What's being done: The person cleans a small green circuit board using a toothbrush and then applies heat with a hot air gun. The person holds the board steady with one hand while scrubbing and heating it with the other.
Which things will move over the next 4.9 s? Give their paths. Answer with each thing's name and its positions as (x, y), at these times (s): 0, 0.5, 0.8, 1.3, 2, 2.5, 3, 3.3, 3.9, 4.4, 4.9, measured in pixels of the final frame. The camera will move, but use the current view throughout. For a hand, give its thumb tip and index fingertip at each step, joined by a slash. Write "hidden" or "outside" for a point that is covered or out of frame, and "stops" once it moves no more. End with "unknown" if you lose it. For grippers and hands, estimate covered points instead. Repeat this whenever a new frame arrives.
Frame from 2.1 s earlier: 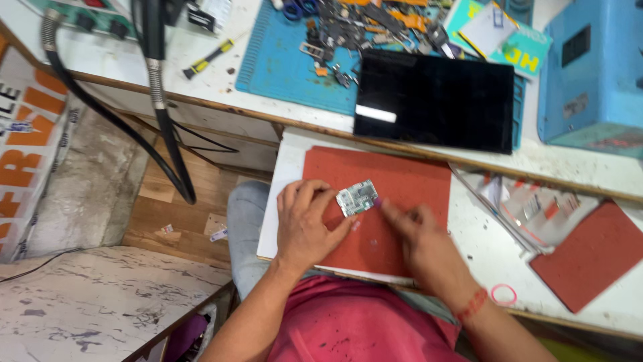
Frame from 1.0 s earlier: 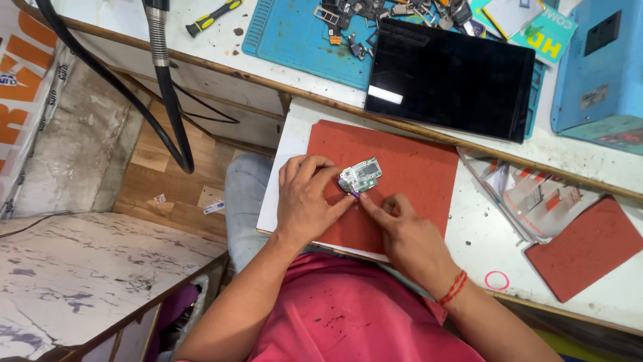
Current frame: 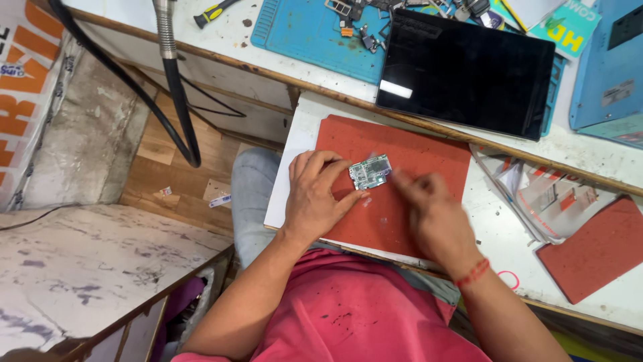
purple toothbrush: (389, 173) (369, 177) (364, 180) (389, 177) (396, 168) (388, 175) (369, 186) (395, 168) (367, 190) (367, 185) (387, 175)
right hand: (415, 202)/(395, 173) (398, 206)/(375, 177) (392, 214)/(372, 181) (408, 209)/(399, 177) (419, 202)/(406, 168) (408, 208)/(393, 176) (401, 214)/(381, 180) (417, 196)/(403, 166) (406, 230)/(374, 187) (400, 219)/(374, 183) (414, 207)/(395, 175)

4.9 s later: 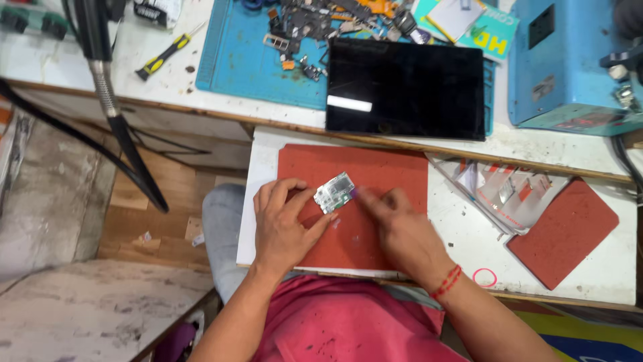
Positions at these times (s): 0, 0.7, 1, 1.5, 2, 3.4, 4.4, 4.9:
purple toothbrush: (355, 192) (354, 181) (354, 192) (346, 203) (337, 200) (347, 189) (361, 180) (355, 180)
left hand: (333, 218)/(316, 191) (336, 214)/(318, 190) (337, 216)/(319, 190) (337, 215)/(319, 191) (336, 212)/(317, 185) (334, 217)/(315, 190) (348, 210)/(327, 184) (338, 212)/(318, 185)
right hand: (386, 219)/(363, 191) (382, 206)/(362, 178) (385, 219)/(360, 191) (378, 229)/(352, 200) (367, 226)/(345, 200) (375, 213)/(353, 187) (382, 202)/(364, 183) (381, 212)/(355, 187)

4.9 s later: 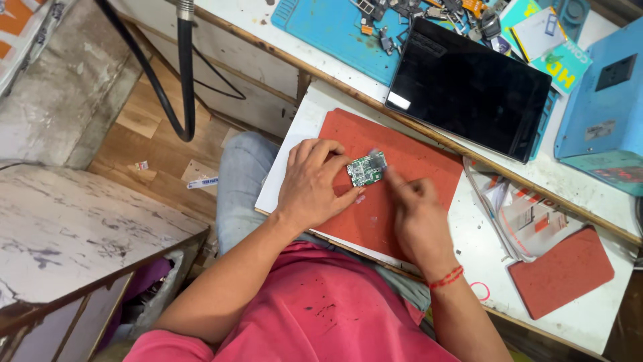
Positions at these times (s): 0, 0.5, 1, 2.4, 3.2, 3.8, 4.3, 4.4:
purple toothbrush: (384, 168) (384, 166) (376, 197) (382, 168) (371, 179) (375, 163) (391, 170) (371, 186)
left hand: (359, 193)/(349, 161) (359, 194)/(348, 161) (358, 194)/(347, 157) (358, 194)/(351, 166) (354, 188)/(349, 158) (356, 189)/(352, 145) (357, 190)/(357, 158) (357, 188)/(357, 156)
right hand: (399, 208)/(382, 175) (395, 209)/(380, 177) (400, 226)/(382, 192) (398, 204)/(385, 173) (404, 202)/(384, 172) (399, 198)/(376, 169) (406, 218)/(392, 177) (403, 221)/(386, 179)

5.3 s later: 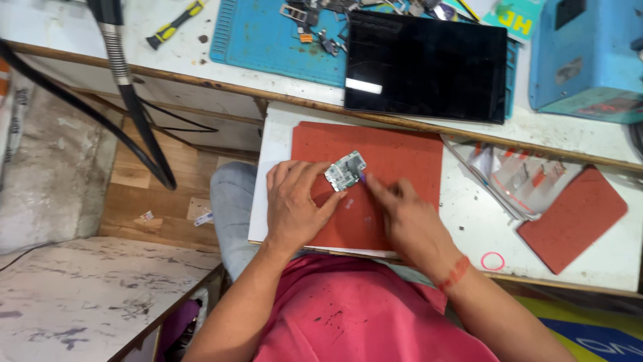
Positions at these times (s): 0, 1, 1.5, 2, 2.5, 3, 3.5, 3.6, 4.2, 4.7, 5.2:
purple toothbrush: (363, 178) (344, 168) (354, 182) (343, 169) (348, 167) (353, 169) (362, 159) (345, 177) (365, 162) (352, 173) (339, 182)
left hand: (343, 192)/(329, 165) outside/(458, 335) (342, 203)/(329, 177) (333, 223)/(318, 201) (459, 325)/(460, 281) (346, 191)/(332, 158) (340, 196)/(329, 168) (339, 192)/(327, 165) (345, 196)/(324, 167) (341, 192)/(325, 169) (340, 191)/(322, 162)
right hand: (393, 203)/(372, 169) (367, 212)/(351, 172) (390, 211)/(368, 180) (368, 193)/(352, 170) (375, 194)/(357, 167) (377, 202)/(356, 172) (388, 196)/(364, 164) (384, 202)/(356, 170) (394, 201)/(368, 168) (384, 195)/(360, 165) (378, 204)/(351, 174)

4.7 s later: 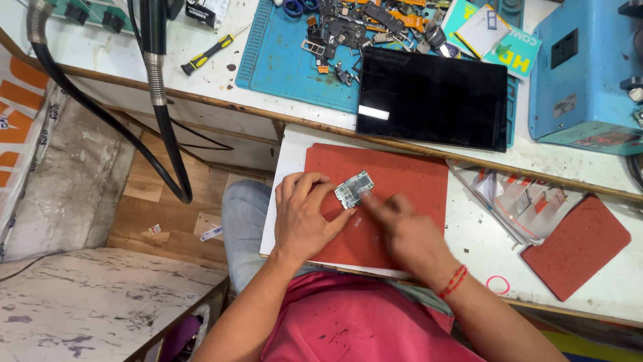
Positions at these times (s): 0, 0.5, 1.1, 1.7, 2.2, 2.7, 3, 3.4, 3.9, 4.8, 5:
purple toothbrush: (361, 196) (348, 204) (375, 177) (352, 207) (355, 201) (358, 202) (355, 206) (372, 190) (360, 199) (368, 215) (347, 202)
right hand: (391, 218)/(369, 189) (386, 226)/(360, 197) (395, 211)/(375, 181) (388, 222)/(361, 197) (386, 225)/(362, 196) (392, 219)/(370, 191) (390, 219)/(369, 192) (394, 215)/(373, 185) (396, 219)/(371, 188) (395, 237)/(372, 205) (375, 225)/(357, 197)

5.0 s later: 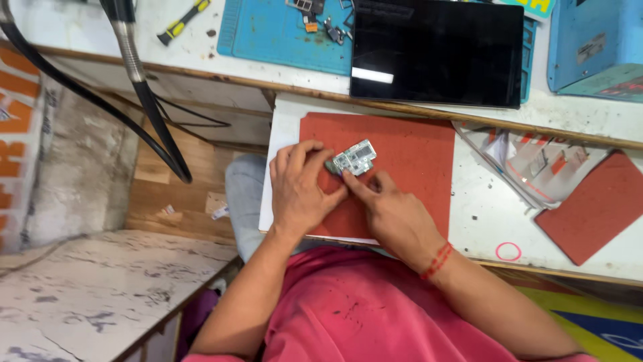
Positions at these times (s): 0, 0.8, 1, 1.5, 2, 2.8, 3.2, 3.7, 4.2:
purple toothbrush: (341, 172) (356, 174) (371, 171) (350, 178) (354, 173) (371, 149) (352, 175) (367, 163) (359, 154)
right hand: (371, 195)/(351, 166) (389, 197)/(364, 167) (399, 195)/(377, 163) (390, 192)/(363, 167) (392, 189)/(363, 162) (400, 182)/(371, 158) (392, 190)/(361, 165) (392, 186)/(366, 162) (395, 187)/(363, 159)

